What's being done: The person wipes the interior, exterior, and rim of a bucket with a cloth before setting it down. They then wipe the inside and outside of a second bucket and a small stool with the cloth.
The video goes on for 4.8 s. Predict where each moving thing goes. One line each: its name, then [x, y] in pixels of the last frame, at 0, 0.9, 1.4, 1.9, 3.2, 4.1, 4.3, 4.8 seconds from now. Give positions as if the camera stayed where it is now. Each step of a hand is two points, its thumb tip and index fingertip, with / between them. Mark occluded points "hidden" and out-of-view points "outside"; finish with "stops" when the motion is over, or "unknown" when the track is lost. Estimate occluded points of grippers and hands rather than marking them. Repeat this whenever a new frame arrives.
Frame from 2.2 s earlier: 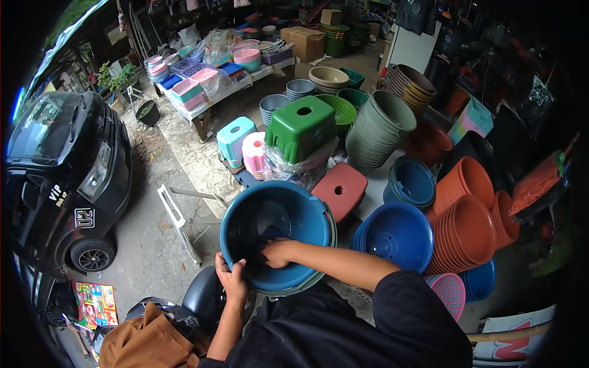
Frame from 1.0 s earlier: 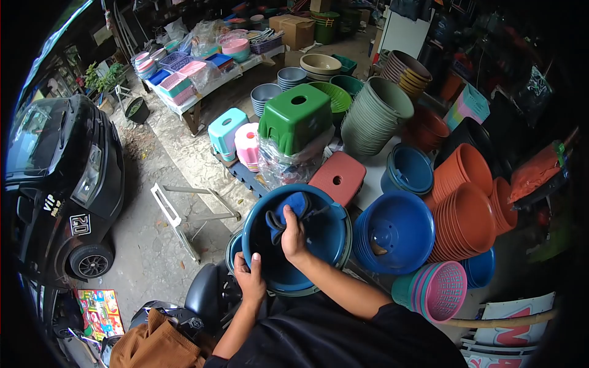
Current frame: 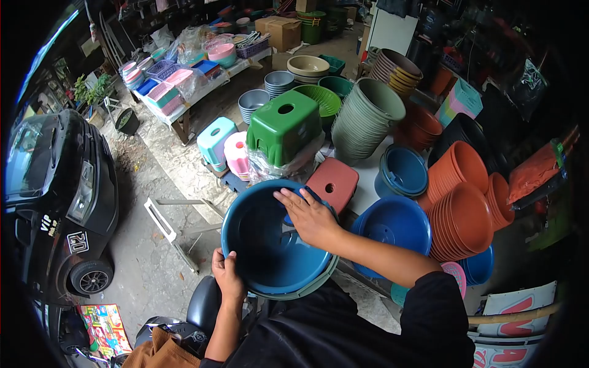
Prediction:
blue plastic bucket: [279, 238] [330, 193] [316, 206] [304, 202] [316, 177] [310, 199] [311, 193] [329, 201]
blue cloth with dark edging: [296, 210] [415, 157] [370, 204] [350, 182] [353, 212] [370, 180] [371, 193] [384, 172]
left hand: [233, 251]/[233, 253] [284, 202]/[286, 206] [276, 219]/[256, 207] [290, 237]/[292, 227] [258, 200]/[273, 196] [275, 213]/[274, 206] [288, 213]/[279, 202] [302, 237]/[298, 223]
right hand: [297, 222]/[288, 201] [403, 170]/[405, 157] [352, 211]/[353, 203] [341, 194]/[339, 179] [349, 213]/[339, 204] [368, 181]/[353, 183] [369, 196]/[363, 188] [392, 169]/[385, 166]

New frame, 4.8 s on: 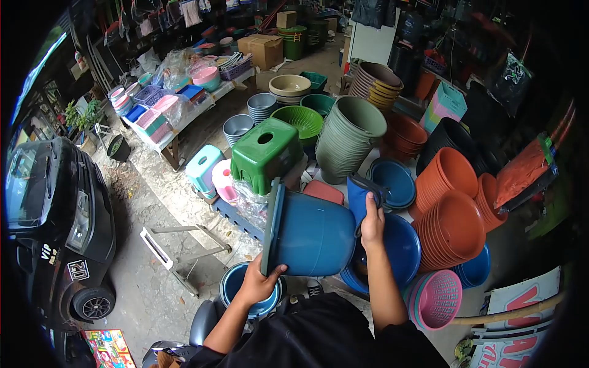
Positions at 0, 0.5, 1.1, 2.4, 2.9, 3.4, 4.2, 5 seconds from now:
blue plastic bucket: [308, 232] [303, 232] [359, 184] [401, 168] [393, 181] stops
blue cloth with dark edging: [362, 197] [371, 237] [417, 230] [430, 191] [422, 199] [397, 195] [389, 202] [390, 201]
left hand: [285, 267]/[280, 254] [282, 287]/[297, 277] [363, 241]/[379, 222] [388, 172]/[384, 167] [381, 182]/[378, 179] [378, 185]/[369, 182] [372, 192]/[367, 187] [372, 192]/[369, 189]
right hand: [369, 195]/[363, 190] [357, 233]/[360, 223] [389, 227]/[397, 220] [423, 184]/[437, 188] [415, 194]/[428, 194] [396, 200]/[400, 191] [394, 206]/[392, 198] [393, 203]/[391, 197]

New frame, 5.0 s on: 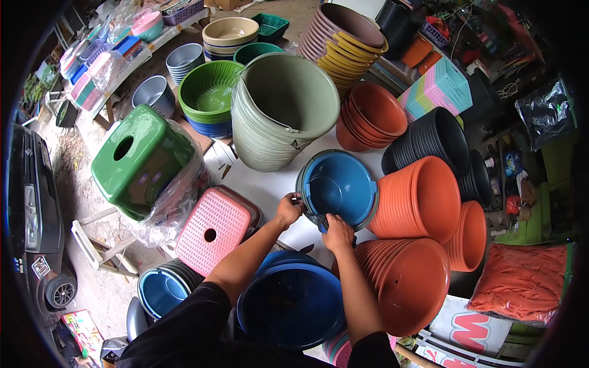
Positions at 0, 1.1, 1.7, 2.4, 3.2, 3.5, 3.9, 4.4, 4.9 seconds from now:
blue cloth with dark edging: [326, 226] [329, 224] [330, 226] [333, 223] [175, 324] [188, 315] [195, 302] stops
left hand: [303, 205]/[301, 197] [297, 193]/[302, 197] [299, 193]/[302, 196] [279, 208]/[279, 200] [154, 316]/[162, 315] [165, 321]/[158, 317] [166, 319]/[157, 317] [166, 315]/[160, 316] [166, 314]/[162, 313]
right hand: [329, 231]/[328, 220] [333, 229]/[330, 217] [332, 231]/[331, 218] [328, 234]/[340, 215] [181, 327]/[182, 322] [192, 316]/[191, 313] [193, 300]/[195, 293] [190, 299]/[193, 289] [193, 298]/[197, 289]

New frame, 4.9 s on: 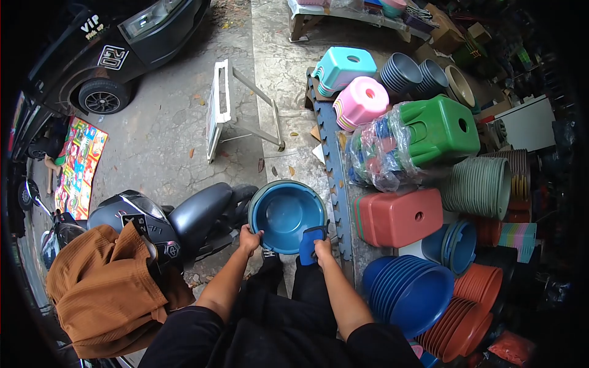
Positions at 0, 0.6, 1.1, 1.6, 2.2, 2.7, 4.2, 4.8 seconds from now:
blue plastic bucket: [288, 216] [285, 215] [294, 204] [282, 228] [325, 258] [303, 258] [317, 244] [344, 249]
blue cloth with dark edging: [312, 245] [314, 242] [337, 250] [380, 281] [283, 225] [296, 191] [328, 212] [383, 234]
left hand: [261, 232]/[252, 226] [261, 232]/[257, 221] [250, 227]/[247, 202] [235, 274]/[220, 231] [269, 296]/[263, 249] [241, 297]/[230, 257] [265, 285]/[255, 241] [284, 284]/[290, 237]
right hand: [314, 242]/[319, 236] [316, 238]/[315, 236] [345, 246]/[342, 233] [399, 282]/[390, 264] [258, 234]/[252, 216] [296, 215]/[286, 189] [356, 198]/[330, 183] [354, 268]/[362, 242]

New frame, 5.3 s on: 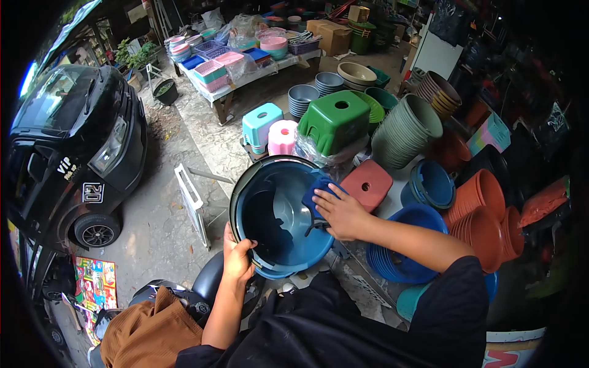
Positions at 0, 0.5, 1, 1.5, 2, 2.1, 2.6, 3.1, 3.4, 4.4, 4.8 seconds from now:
blue plastic bucket: [283, 216] [299, 219] [279, 225] [280, 225] [267, 224] [261, 221] [266, 240] [270, 242] [244, 216] [260, 235] [248, 220]
blue cloth with dark edging: [321, 196] [273, 207] [337, 203] [332, 211] [273, 238] [272, 247] [245, 217] [292, 193] [294, 227] [265, 178] [301, 208]
left hand: [255, 244]/[245, 217] [259, 237]/[257, 226] [240, 245]/[239, 235] [293, 272]/[279, 247] [249, 244]/[254, 249] [235, 242]/[247, 246] [235, 255]/[245, 257] [221, 258]/[233, 257] [197, 244]/[217, 232] [226, 254]/[236, 250] [213, 244]/[224, 235]
right hand: [324, 227]/[315, 204] [285, 192]/[271, 196] [333, 207]/[332, 208] [318, 228]/[320, 214] [281, 275]/[266, 246] [277, 287]/[257, 260] [258, 243]/[230, 210] [292, 195]/[279, 204] [293, 224]/[279, 220] [275, 181]/[274, 189] [295, 214]/[283, 209]

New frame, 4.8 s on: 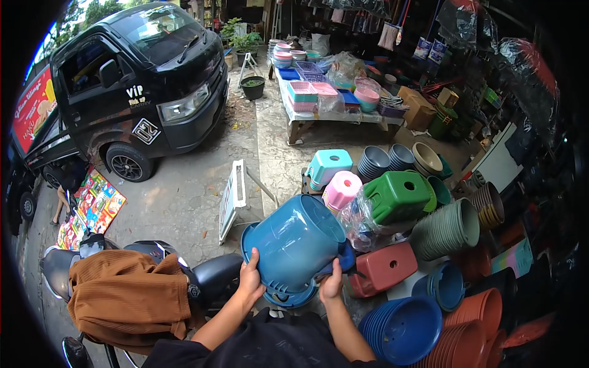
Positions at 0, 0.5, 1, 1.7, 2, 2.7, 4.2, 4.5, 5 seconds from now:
blue plastic bucket: [294, 247] [299, 270] [280, 253] [284, 277] [285, 275] [301, 253] [489, 266] [494, 269] [472, 277]
blue cloth with dark edging: [342, 259] [317, 233] [328, 242] [318, 252] [317, 251] [348, 257] [484, 314] [485, 306] [463, 303]
left hand: [254, 250]/[265, 247] [268, 266]/[274, 265] [253, 252]/[260, 254] [257, 286]/[258, 285] [253, 290]/[254, 288] [313, 298]/[317, 287] [470, 277]/[468, 260] [478, 269]/[478, 260] [460, 274]/[461, 267]
right hand: [336, 261]/[327, 252] [318, 250]/[318, 232] [325, 250]/[316, 247] [317, 259]/[309, 260] [319, 261]/[309, 257] [335, 264]/[339, 253] [479, 301]/[486, 299] [486, 296]/[493, 299] [462, 296]/[470, 304]

